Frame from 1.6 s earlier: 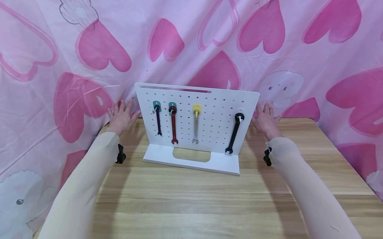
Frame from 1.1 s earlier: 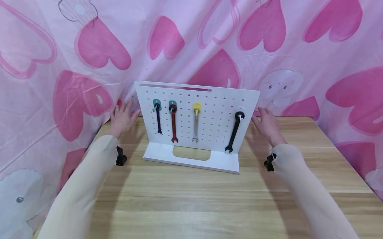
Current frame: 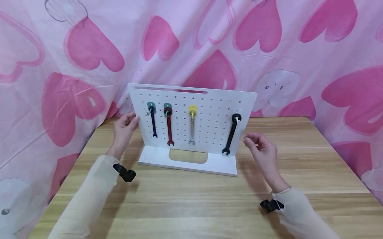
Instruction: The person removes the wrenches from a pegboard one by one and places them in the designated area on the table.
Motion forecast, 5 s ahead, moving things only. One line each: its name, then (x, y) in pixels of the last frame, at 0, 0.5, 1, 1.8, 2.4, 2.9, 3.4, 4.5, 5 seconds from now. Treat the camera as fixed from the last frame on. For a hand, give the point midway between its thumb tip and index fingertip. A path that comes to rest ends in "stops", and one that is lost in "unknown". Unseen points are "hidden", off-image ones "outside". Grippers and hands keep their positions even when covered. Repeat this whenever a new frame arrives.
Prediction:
black wrench: (232, 134) (232, 134) (230, 134) (227, 134) (229, 137) (232, 141) (234, 145) (242, 149) (263, 143)
right hand: (249, 137) (240, 138) (234, 139) (230, 138) (231, 137) (234, 140) (236, 145) (245, 145) (266, 140)

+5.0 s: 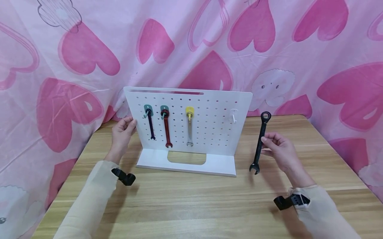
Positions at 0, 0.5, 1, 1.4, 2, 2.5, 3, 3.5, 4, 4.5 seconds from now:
black wrench: (260, 142) (259, 149) (258, 153) stops
right hand: (264, 139) (261, 145) (260, 148) (260, 150) (259, 151) (259, 152) (261, 153) (262, 153) (264, 141) (241, 140)

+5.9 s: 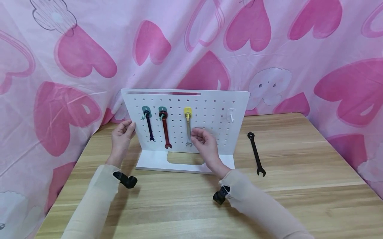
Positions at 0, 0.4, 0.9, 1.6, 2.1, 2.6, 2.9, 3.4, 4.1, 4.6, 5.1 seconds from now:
silver wrench: (189, 129) (187, 130) (187, 131) (187, 134) (187, 136) (188, 139) (188, 141) (188, 145) (188, 144) (192, 144) (204, 148)
right hand: (192, 135) (189, 136) (187, 136) (187, 137) (188, 140) (188, 143) (188, 145) (188, 147) (188, 146) (192, 147) (205, 151)

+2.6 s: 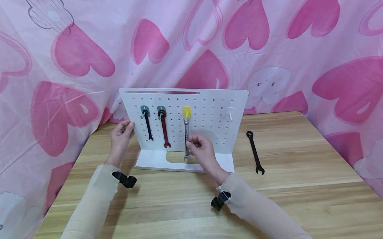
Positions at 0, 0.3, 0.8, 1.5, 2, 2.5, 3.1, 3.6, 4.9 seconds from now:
silver wrench: (187, 138) (187, 141) (187, 144) (187, 143) (191, 143) (203, 147) (226, 150) (244, 148) (265, 148)
right hand: (187, 143) (187, 144) (187, 147) (187, 145) (191, 146) (204, 150) (227, 154) (246, 151) (267, 149)

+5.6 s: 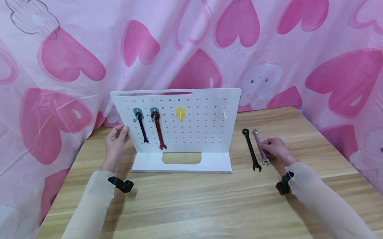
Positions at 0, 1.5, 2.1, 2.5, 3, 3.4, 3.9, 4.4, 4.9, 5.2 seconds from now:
right hand: (262, 148) (263, 148) (263, 148) (263, 148) (263, 148) (263, 146) (262, 140) (240, 144) (214, 147) (200, 145)

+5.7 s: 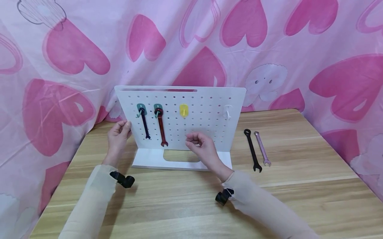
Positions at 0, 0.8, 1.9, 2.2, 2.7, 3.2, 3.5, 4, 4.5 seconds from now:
right hand: (187, 141) (173, 135) (163, 134) stops

